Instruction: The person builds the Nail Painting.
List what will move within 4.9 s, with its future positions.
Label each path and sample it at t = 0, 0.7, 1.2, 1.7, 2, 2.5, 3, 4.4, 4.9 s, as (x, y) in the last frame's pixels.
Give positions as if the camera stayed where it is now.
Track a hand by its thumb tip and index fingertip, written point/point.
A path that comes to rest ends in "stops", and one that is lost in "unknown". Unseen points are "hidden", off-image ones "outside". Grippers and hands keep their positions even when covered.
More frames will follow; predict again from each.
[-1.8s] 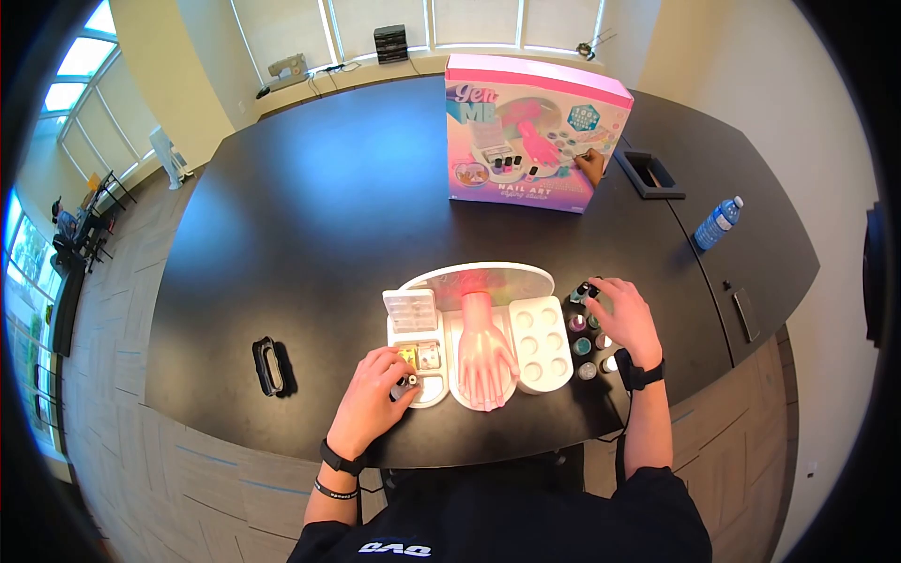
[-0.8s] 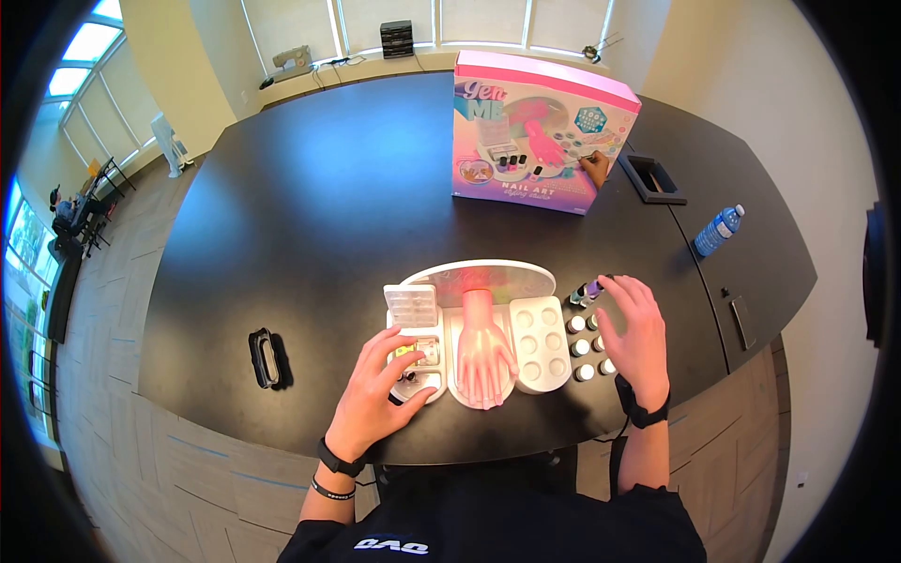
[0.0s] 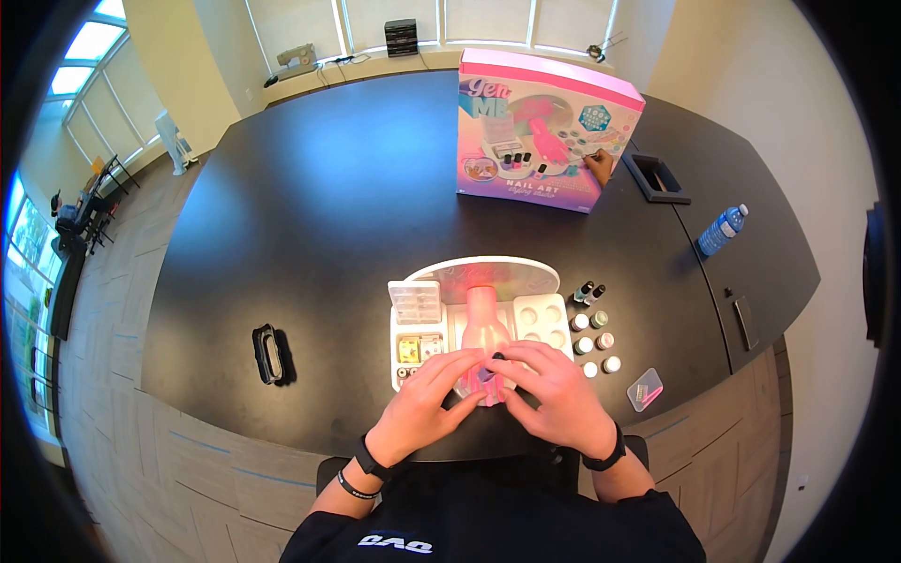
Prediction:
purple nail polish bottle: (487, 370) (434, 377) (422, 379) (418, 377) (417, 378) (410, 383) (406, 384) hidden hidden
teal nail polish bottle: (583, 291) (583, 291) (583, 291) (583, 291) (583, 291) (583, 291) (583, 291) (537, 349) (482, 381)
clear nail polish bottle: (594, 294) (594, 294) (594, 294) (594, 294) (594, 294) (597, 292) (596, 292) (548, 349) (498, 380)
left hand: (482, 391)/(482, 353) (447, 381)/(445, 360) (433, 380)/(433, 364) (429, 379)/(428, 363) (428, 380)/(428, 362) (425, 383)/(424, 360) (424, 380)/(422, 360) (457, 379)/(458, 363) (469, 389)/(473, 366)
right hand: (504, 386)/(491, 360) (498, 390)/(484, 362) (567, 335)/(564, 307) (601, 307)/(600, 277) (598, 302)/(599, 271) (590, 298)/(587, 269) (586, 298)/(582, 271) (531, 360)/(526, 326) (484, 391)/(476, 359)

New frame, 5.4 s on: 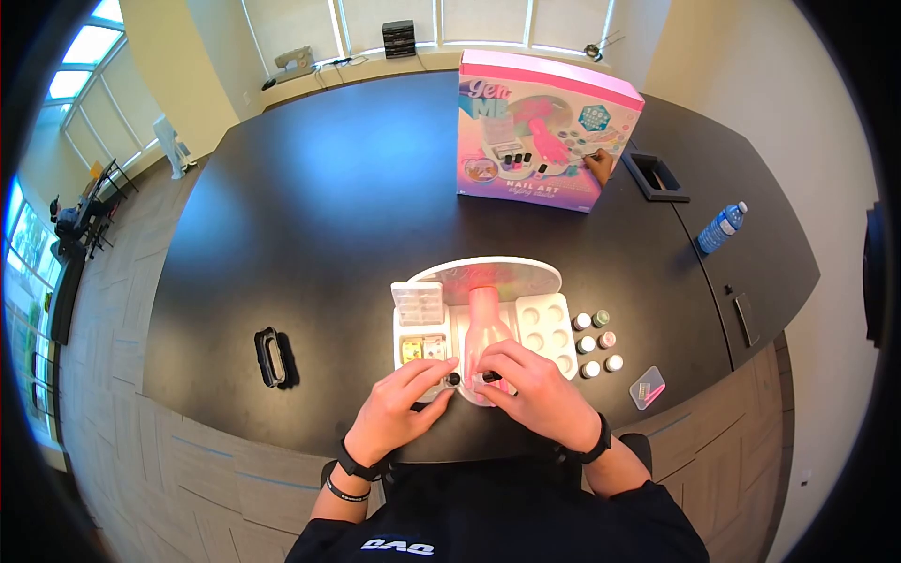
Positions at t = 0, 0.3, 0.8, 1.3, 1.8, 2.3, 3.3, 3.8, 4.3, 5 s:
teal nail polish bottle: (446, 383) (419, 386) (408, 389) (404, 392) (408, 392) (408, 391) (415, 386) hidden hidden hidden
clear nail polish bottle: (486, 379) (467, 385) (443, 387) (431, 392) (427, 391) (425, 389) (425, 381) hidden hidden hidden
purple glitter jar: (581, 321) (581, 321) (581, 321) (581, 321) (581, 321) (581, 321) (581, 321) (582, 320) (581, 320) (545, 316)
left hand: (449, 389)/(457, 359) (425, 392)/(431, 364) (414, 392)/(414, 374) (411, 395)/(414, 377) (411, 394)/(413, 381) (417, 395)/(417, 377) (430, 381)/(427, 365) (432, 383)/(431, 366) unknown
right hand: (477, 388)/(478, 365) (466, 389)/(469, 374) (455, 393)/(446, 382) (439, 398)/(431, 387) (434, 395)/(427, 383) (435, 393)/(431, 380) (586, 320)/(587, 311) (583, 320)/(584, 311) (583, 321)/(584, 312) (543, 317)/(545, 308)

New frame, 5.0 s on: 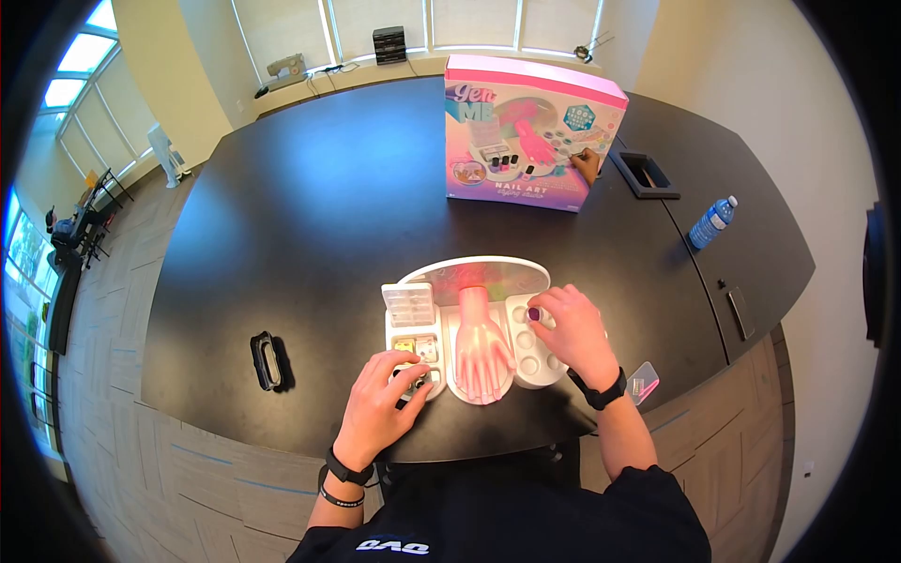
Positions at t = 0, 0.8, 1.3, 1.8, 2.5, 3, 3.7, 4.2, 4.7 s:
green glitter jar: (588, 316) (588, 316) (588, 316) (588, 316) (589, 311) (556, 306) (545, 309) stops
right hand: (533, 315)/(534, 307) (522, 313)/(521, 303) (536, 317)/(536, 302) (590, 309)/(591, 294) (587, 315)/(590, 296) (555, 314)/(557, 289) (546, 317)/(548, 291) (563, 320)/(566, 302) (576, 347)/(579, 326)

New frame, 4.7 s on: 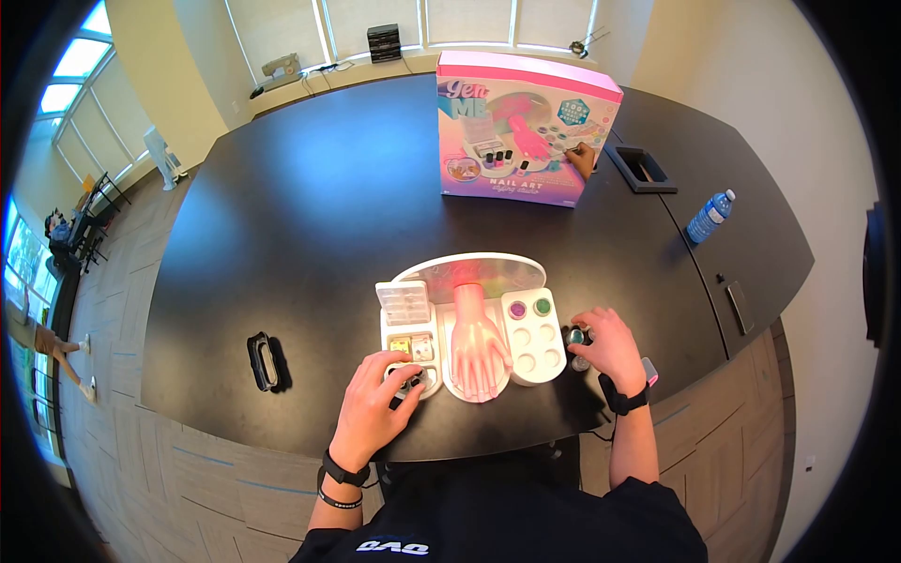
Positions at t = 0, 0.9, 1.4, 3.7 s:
teal glitter jar: (576, 336) (569, 318) (524, 333) (522, 334)
right hand: (574, 343)/(576, 322) (566, 324)/(571, 307) (522, 339)/(523, 321) (588, 325)/(591, 313)

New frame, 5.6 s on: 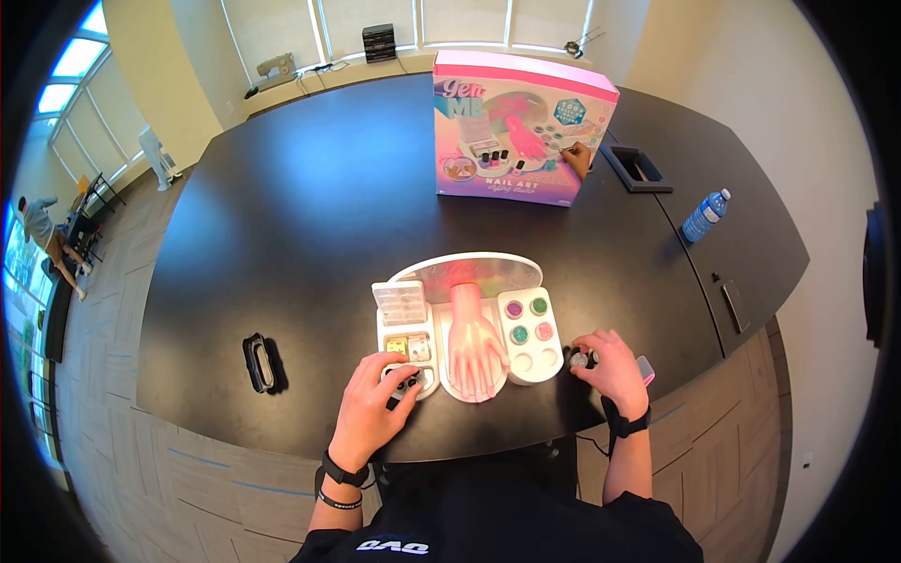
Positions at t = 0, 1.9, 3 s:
silver glitter jar: (579, 360) (525, 361) (524, 361)
right hand: (577, 367)/(576, 343) (526, 369)/(523, 349) (600, 363)/(602, 343)

